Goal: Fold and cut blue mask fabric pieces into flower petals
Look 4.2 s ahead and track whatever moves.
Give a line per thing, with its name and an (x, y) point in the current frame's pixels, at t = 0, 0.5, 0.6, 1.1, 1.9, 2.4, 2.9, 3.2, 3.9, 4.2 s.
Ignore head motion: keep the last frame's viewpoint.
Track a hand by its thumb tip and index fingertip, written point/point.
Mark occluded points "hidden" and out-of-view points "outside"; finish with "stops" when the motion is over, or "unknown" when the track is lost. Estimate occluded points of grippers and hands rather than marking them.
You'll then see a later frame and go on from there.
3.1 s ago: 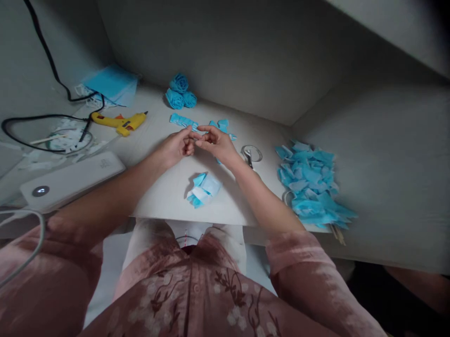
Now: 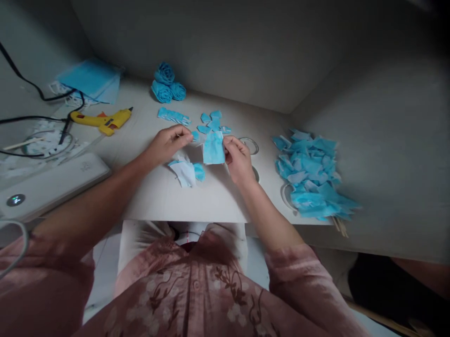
blue and white mask fabric square: (214, 148) (203, 150) (202, 149) (203, 149) (200, 152) (202, 150) (204, 147) (204, 147) (197, 146) (200, 146)
left hand: (193, 137)/(191, 143) (198, 144)/(195, 144) (195, 142)/(191, 144) (188, 131)/(189, 135) (193, 140)/(189, 143) (190, 139)/(187, 143) (188, 126)/(187, 133) (193, 126)/(193, 131) (195, 140)/(184, 143) (196, 139)/(188, 144)
right hand: (223, 135)/(223, 147) (210, 139)/(210, 148) (209, 134)/(211, 147) (212, 134)/(213, 146) (209, 139)/(209, 149) (212, 136)/(211, 147) (215, 131)/(214, 146) (215, 131)/(214, 146) (210, 133)/(205, 149) (208, 135)/(208, 146)

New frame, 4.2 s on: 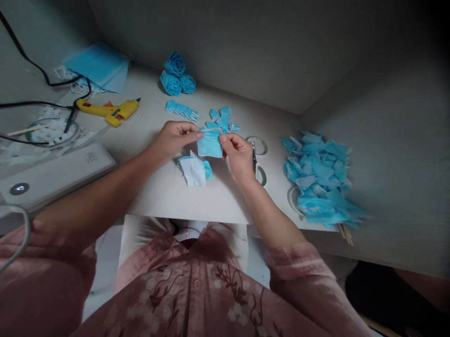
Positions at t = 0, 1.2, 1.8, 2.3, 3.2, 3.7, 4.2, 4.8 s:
blue and white mask fabric square: (210, 143) (209, 130) (209, 141) (227, 130) (223, 137) (223, 136) (221, 137) (204, 124)
left hand: (206, 135)/(198, 140) (203, 129)/(204, 127) (208, 138)/(205, 142) (207, 129)/(204, 132) (213, 146)/(208, 147) (213, 152)/(206, 149) (210, 128)/(205, 140) (197, 124)/(193, 135)
right hand: (220, 132)/(218, 143) (230, 124)/(221, 134) (216, 138)/(214, 133) (231, 126)/(228, 128) (227, 131)/(223, 133) (225, 129)/(226, 136) (223, 130)/(225, 137) (224, 140)/(225, 118)

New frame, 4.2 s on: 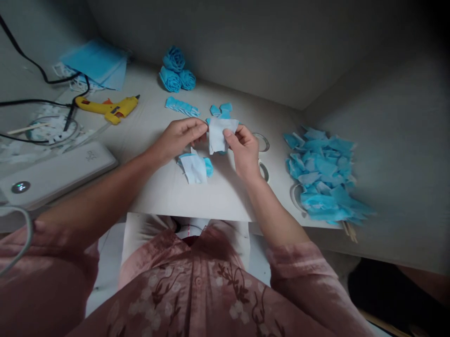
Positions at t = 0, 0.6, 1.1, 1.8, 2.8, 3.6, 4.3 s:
blue and white mask fabric square: (221, 134) (204, 120) (210, 120) (200, 129) (204, 131) (204, 131) (199, 139)
left hand: (211, 124)/(206, 137) (197, 121)/(193, 132) (204, 124)/(199, 136) (196, 121)/(191, 125) (205, 131)/(198, 125) (206, 130)/(202, 120) (202, 124)/(199, 127)
right hand: (224, 126)/(225, 133) (225, 136)/(226, 114) (214, 139)/(210, 137) (215, 147)/(207, 133) (212, 140)/(212, 139) (200, 150)/(201, 138) (216, 139)/(211, 128)

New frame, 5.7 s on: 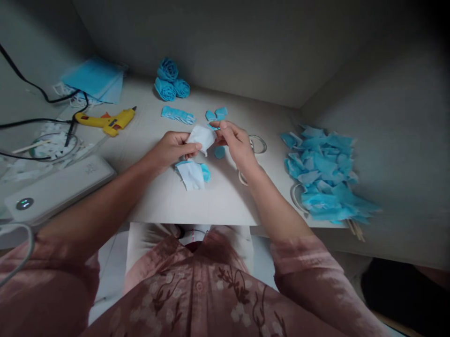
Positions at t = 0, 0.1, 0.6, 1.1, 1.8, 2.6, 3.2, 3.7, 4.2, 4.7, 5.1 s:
blue and white mask fabric square: (202, 139) (203, 140) (207, 151) (208, 147) (194, 130) (194, 129) (204, 142) (212, 135) (202, 151) (190, 131) (194, 135)
left hand: (203, 148)/(195, 152) (204, 149)/(196, 154) (207, 161)/(204, 161) (205, 156)/(199, 160) (197, 131)/(188, 141) (188, 109)/(196, 135) (206, 146)/(202, 150) (198, 129)/(197, 144) (205, 148)/(200, 149) (192, 125)/(193, 127) (197, 130)/(198, 130)
right hand: (221, 119)/(208, 126) (216, 124)/(207, 123) (210, 125)/(205, 138) (217, 120)/(210, 135) (202, 144)/(199, 128) (206, 138)/(204, 140) (217, 125)/(205, 125) (217, 124)/(219, 132) (202, 139)/(204, 132) (213, 134)/(207, 118) (206, 143)/(201, 143)

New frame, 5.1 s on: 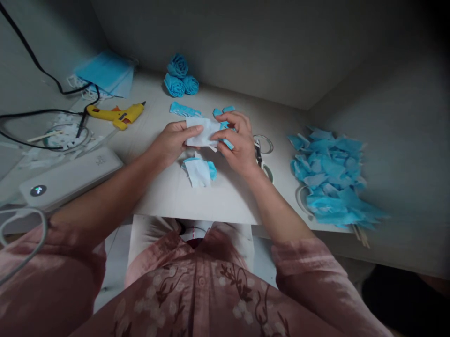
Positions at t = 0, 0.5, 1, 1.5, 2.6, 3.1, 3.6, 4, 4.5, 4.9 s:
blue and white mask fabric square: (202, 132) (201, 128) (205, 127) (204, 127) (213, 124) (214, 141) (217, 143) (212, 135) (205, 124) (205, 124)
left hand: (206, 127)/(206, 127) (206, 125)/(204, 129) (202, 111)/(204, 128) (203, 132)/(204, 128) (211, 133)/(204, 142) (209, 145)/(200, 151) (214, 146)/(210, 149) (212, 138)/(205, 146) (206, 126)/(202, 133) (205, 128)/(198, 137)
right hand: (214, 140)/(208, 140) (212, 135)/(214, 138) (213, 130)/(219, 135) (214, 131)/(217, 131) (209, 136)/(216, 108) (210, 136)/(209, 110) (213, 131)/(209, 113) (225, 128)/(220, 103) (201, 146)/(197, 133) (204, 143)/(201, 141)

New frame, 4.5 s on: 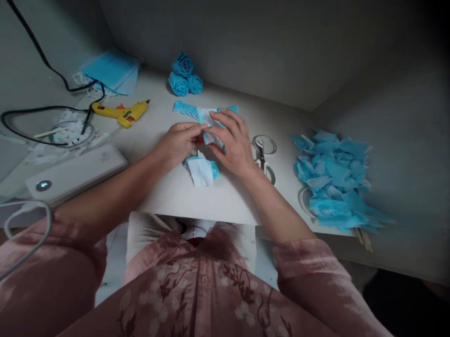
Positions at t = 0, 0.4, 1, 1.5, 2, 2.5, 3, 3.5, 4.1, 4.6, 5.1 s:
blue and white mask fabric square: (209, 124) (209, 124) (207, 121) (209, 122) (213, 124) (207, 121) (207, 123) (215, 130) (217, 135) (219, 144) (219, 138)
left hand: (209, 125)/(205, 132) (209, 127)/(201, 136) (209, 128)/(203, 136) (212, 130)/(208, 137) (214, 131)/(210, 137) (207, 129)/(205, 134) (205, 130)/(203, 135) (212, 134)/(205, 139) (212, 137)/(209, 146) stops
right hand: (205, 145)/(200, 132) (207, 143)/(204, 141) (211, 135)/(209, 136) (217, 129)/(218, 130) (214, 130)/(215, 117) (226, 122)/(218, 120) (221, 130)/(216, 130) (211, 134)/(220, 140) (221, 127)/(216, 119) (217, 134)/(216, 134) (216, 137)/(213, 125)

